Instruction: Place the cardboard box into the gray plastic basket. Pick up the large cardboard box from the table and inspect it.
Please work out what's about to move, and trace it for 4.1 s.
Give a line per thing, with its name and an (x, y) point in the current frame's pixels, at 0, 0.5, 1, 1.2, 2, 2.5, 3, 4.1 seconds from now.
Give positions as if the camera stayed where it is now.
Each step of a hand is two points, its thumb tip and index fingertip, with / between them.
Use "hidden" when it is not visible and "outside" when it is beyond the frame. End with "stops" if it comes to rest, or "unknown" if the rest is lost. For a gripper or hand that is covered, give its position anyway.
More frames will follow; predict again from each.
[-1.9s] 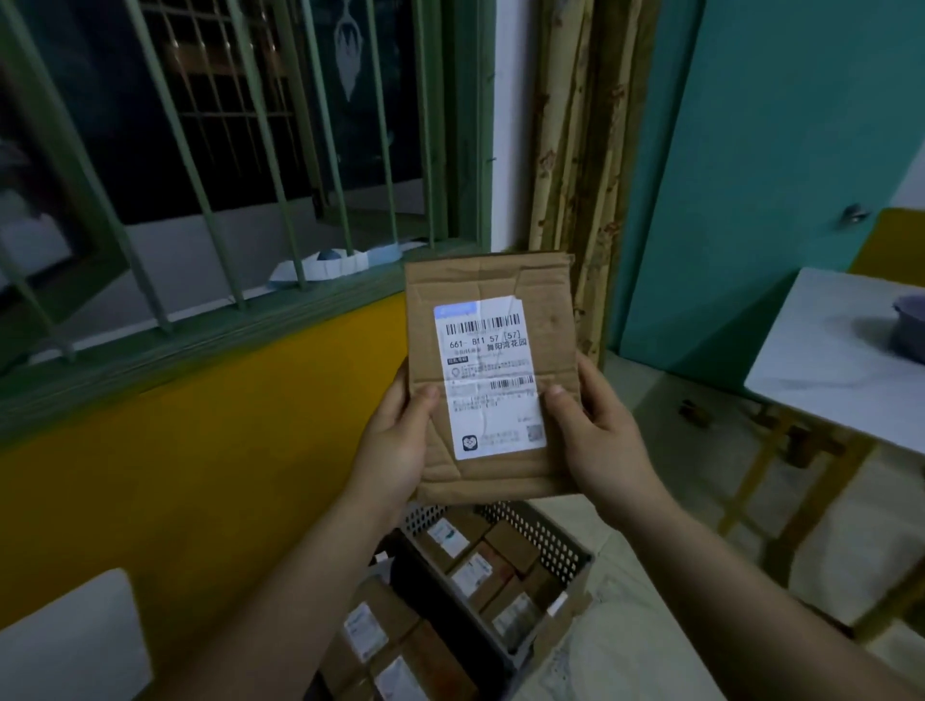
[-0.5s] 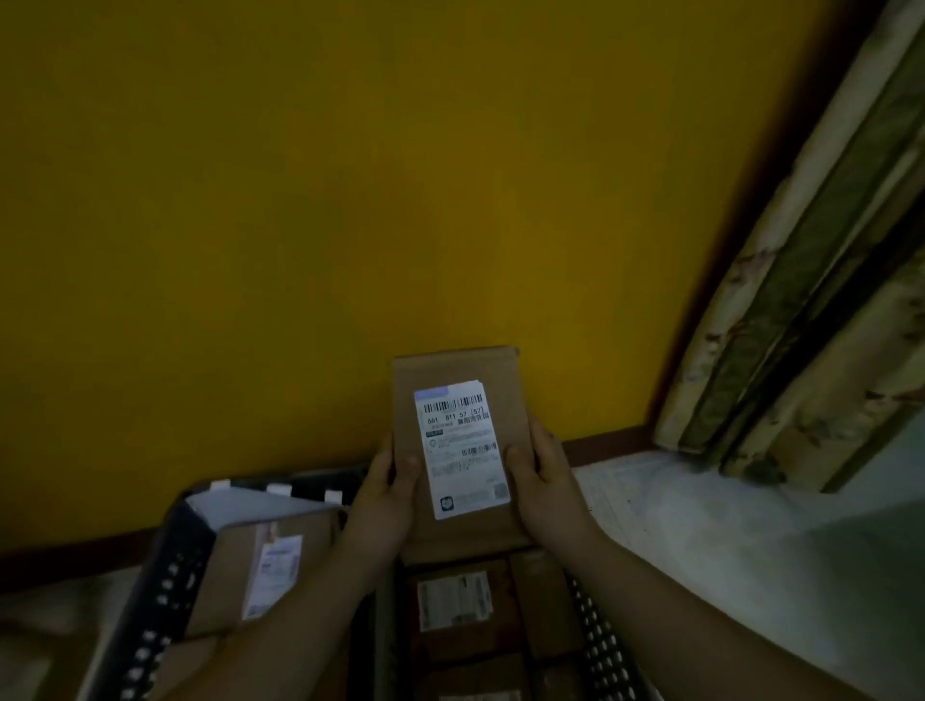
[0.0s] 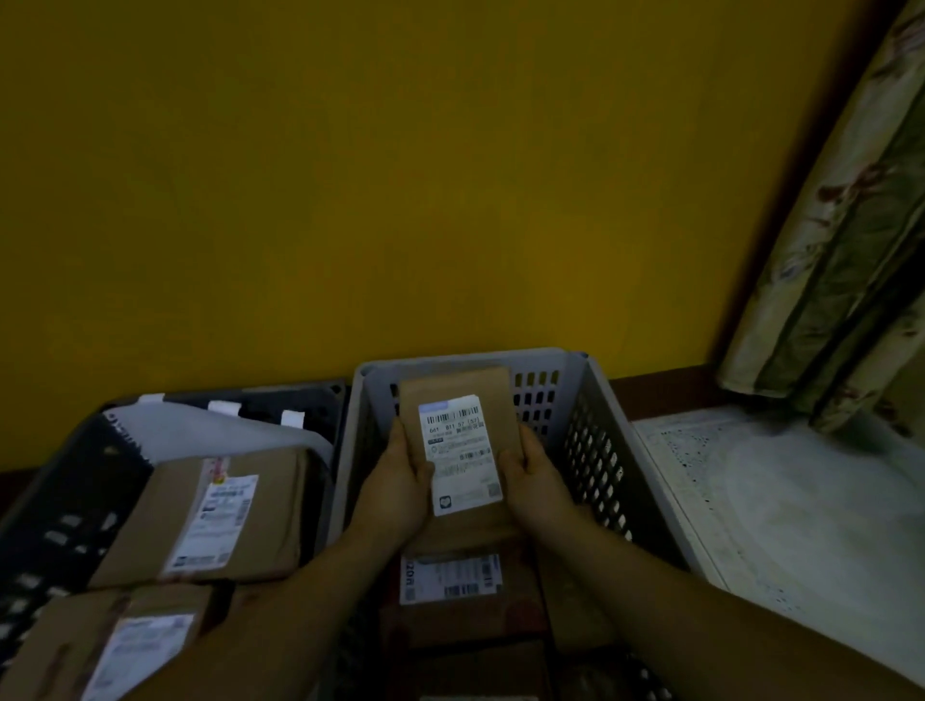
small cardboard box with white label: (461, 455) (447, 463) (420, 456) (419, 458) (415, 450) (415, 450) (415, 450) hidden
left hand: (434, 454)/(408, 409) (464, 505)/(428, 438) (406, 531)/(398, 448) (403, 531)/(396, 460) (370, 481)/(350, 395) unknown
right hand: (501, 443)/(505, 412) (470, 467)/(486, 428) (437, 511)/(455, 426) (440, 515)/(454, 435) (364, 437)/(448, 386) unknown

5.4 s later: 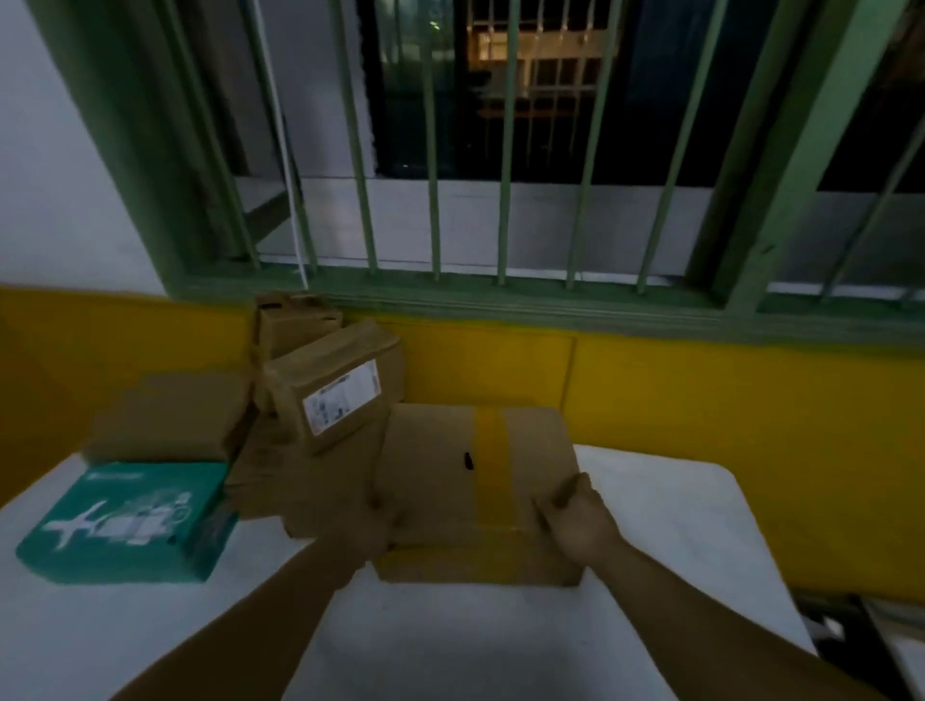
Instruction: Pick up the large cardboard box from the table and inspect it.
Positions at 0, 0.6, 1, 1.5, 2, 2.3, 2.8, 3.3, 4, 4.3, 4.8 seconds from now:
large cardboard box with yellow tape: (476, 489) (514, 421) (592, 382) (577, 428) (553, 365) (523, 405) (534, 270) (525, 342) (519, 286) (569, 228) (565, 205)
left hand: (393, 499)/(371, 497) (404, 431)/(404, 404) (480, 463)/(426, 338) (298, 303)/(385, 335) (350, 413)/(322, 286) (230, 268)/(325, 321) (334, 358)/(302, 297) (253, 307)/(252, 241) (369, 298)/(241, 93) (336, 204)/(289, 49) (286, 183)/(233, 24)
right hand: (532, 492)/(577, 479) (594, 454)/(653, 413) (732, 411)/(800, 368) outside/(863, 358) (760, 403)/(823, 336) (860, 319)/(810, 348) (794, 376)/(837, 270) (789, 352)/(887, 289) (673, 491)/(755, 362) (737, 399)/(902, 254) (923, 347)/outside

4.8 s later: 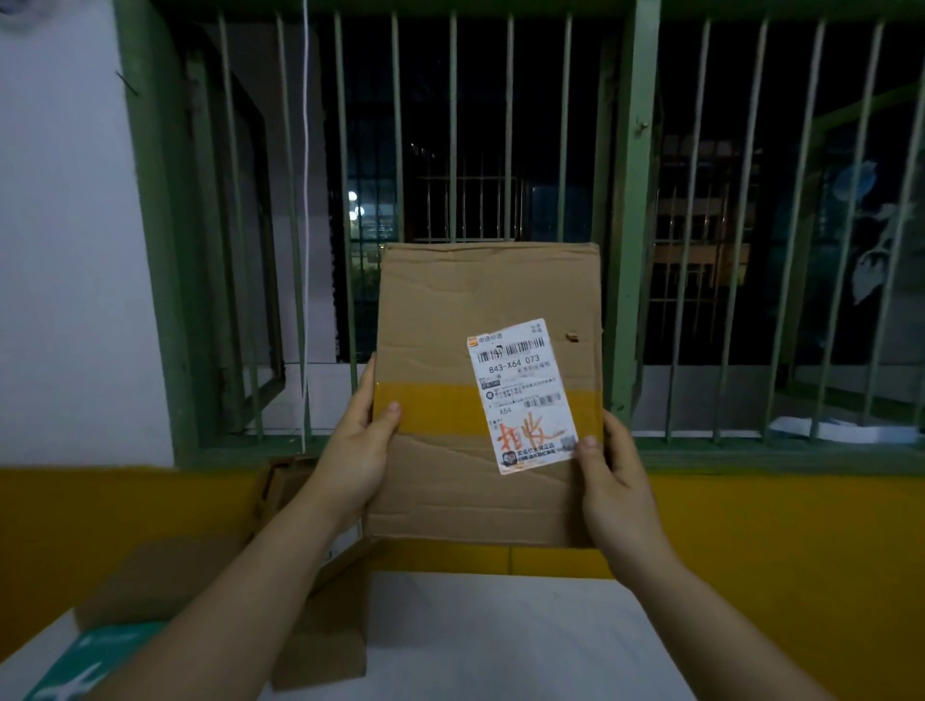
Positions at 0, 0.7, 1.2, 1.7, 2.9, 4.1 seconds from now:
large cardboard box with yellow tape: (486, 395) (491, 411) (498, 484) (514, 473) (505, 451) (494, 468)
left hand: (396, 393)/(378, 347) (369, 391)/(387, 362) (389, 441)/(402, 412) (422, 447)/(424, 428) (384, 433)/(414, 429) (396, 451)/(399, 426)
right hand: (582, 432)/(583, 400) (614, 431)/(585, 427) (607, 432)/(573, 452) (644, 417)/(572, 439) (617, 417)/(566, 428) (579, 444)/(586, 414)

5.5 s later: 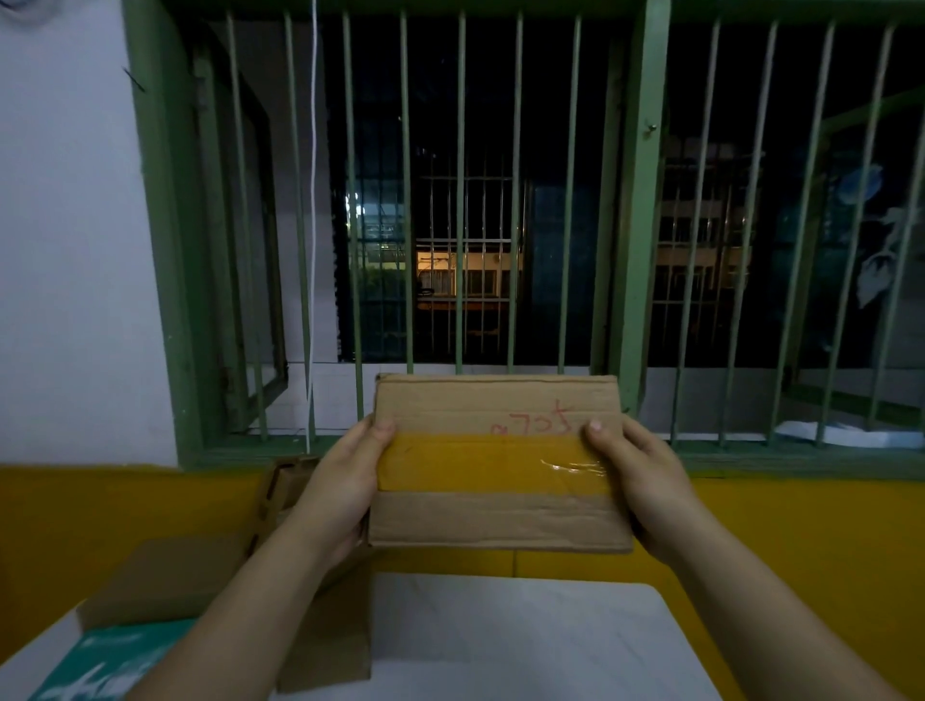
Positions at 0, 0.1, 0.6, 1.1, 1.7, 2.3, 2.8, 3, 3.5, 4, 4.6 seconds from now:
large cardboard box with yellow tape: (500, 463) (499, 473) (489, 420) (490, 422) (511, 421) (504, 426) (480, 425) (485, 423) (505, 445) (492, 420) (488, 424)
left hand: (388, 416)/(408, 408) (395, 436)/(402, 406) (405, 459)/(387, 414) (387, 457)/(391, 422) (448, 429)/(444, 390) (436, 437)/(445, 404) (407, 433)/(408, 395) (403, 438)/(403, 401) (420, 443)/(428, 419) (406, 419)/(406, 396) (401, 422)/(399, 386)
right hand: (583, 421)/(571, 411) (580, 435)/(576, 408) (577, 487)/(572, 419) (573, 464)/(590, 434) (555, 440)/(569, 398) (564, 437)/(575, 394) (551, 444)/(550, 413) (554, 447)/(572, 419) (567, 464)/(625, 425) (556, 453)/(585, 402) (559, 447)/(579, 400)

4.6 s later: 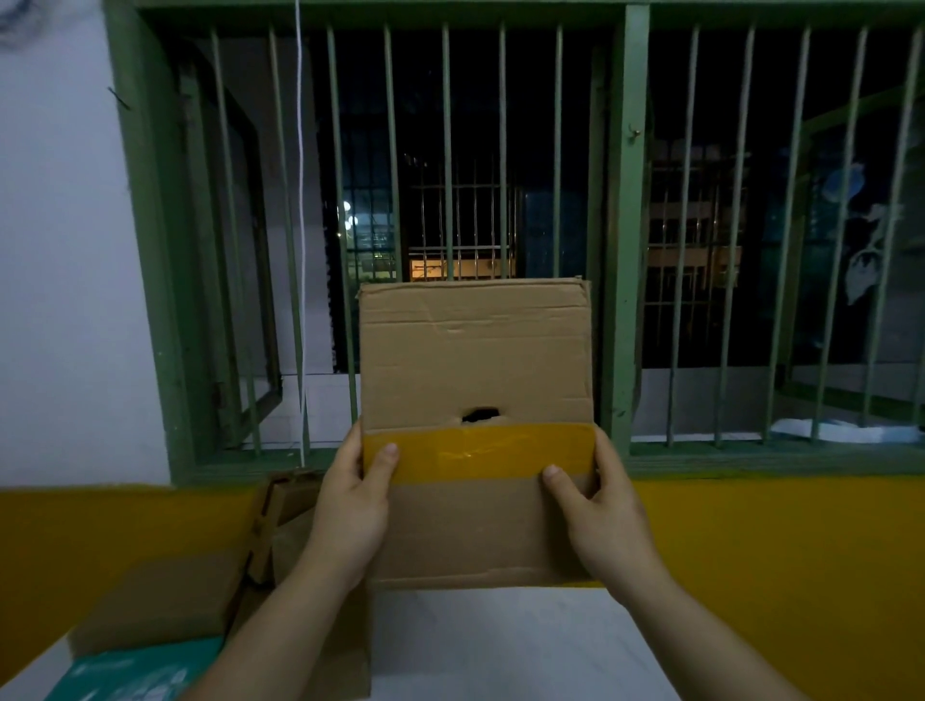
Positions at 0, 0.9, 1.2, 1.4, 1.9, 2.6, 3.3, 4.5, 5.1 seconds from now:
large cardboard box with yellow tape: (478, 434) (491, 458) (493, 462) (491, 466) (483, 449) (474, 453) (474, 468) (487, 440) (480, 442)
left hand: (391, 434)/(388, 398) (400, 456)/(407, 424) (466, 478)/(410, 417) (465, 489)/(434, 422) (407, 444)/(416, 392) (415, 460)/(394, 396) (393, 452)/(382, 398) (383, 446)/(391, 427) (362, 443)/(385, 424)
right hand: (550, 455)/(570, 407) (573, 468)/(576, 449) (539, 465)/(570, 444) (532, 470)/(546, 437) (532, 464)/(549, 404) (559, 449)/(542, 415) (547, 464)/(566, 430) (600, 449)/(597, 411) (590, 450)/(584, 411)

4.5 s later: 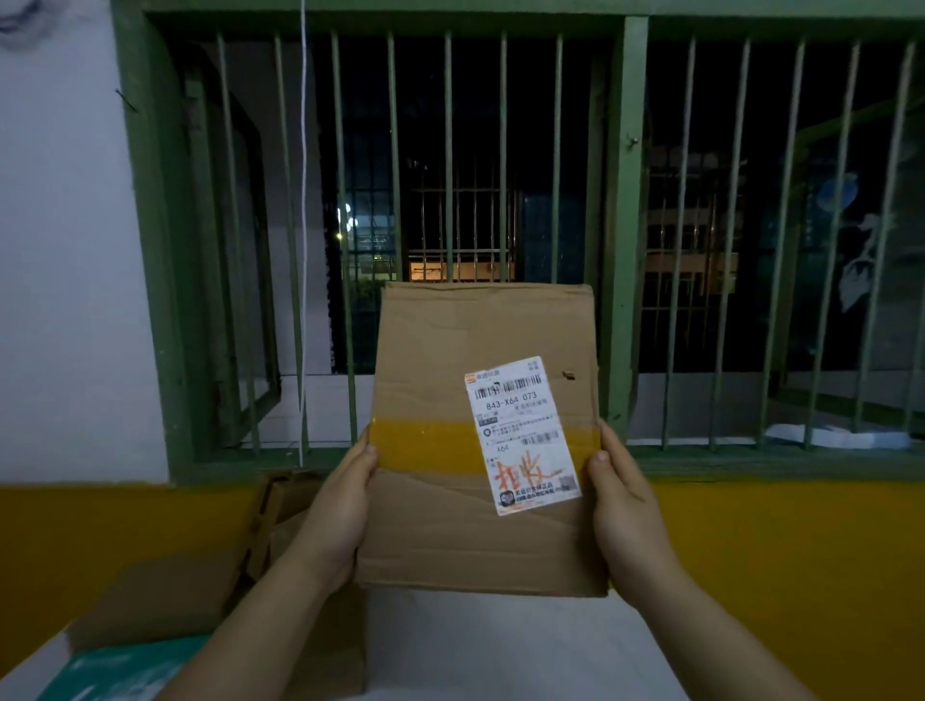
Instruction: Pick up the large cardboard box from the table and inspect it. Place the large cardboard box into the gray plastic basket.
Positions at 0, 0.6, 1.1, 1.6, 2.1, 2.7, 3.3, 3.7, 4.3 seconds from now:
large cardboard box with yellow tape: (484, 439) (477, 442) (576, 484) outside outside outside outside outside outside
left hand: (382, 444)/(391, 426) (362, 441)/(385, 423) (465, 476)/(491, 461) (768, 511)/(772, 495) outside outside outside outside outside
right hand: (594, 449)/(592, 413) (585, 450)/(579, 412) (697, 504)/(702, 465) outside outside outside outside outside outside

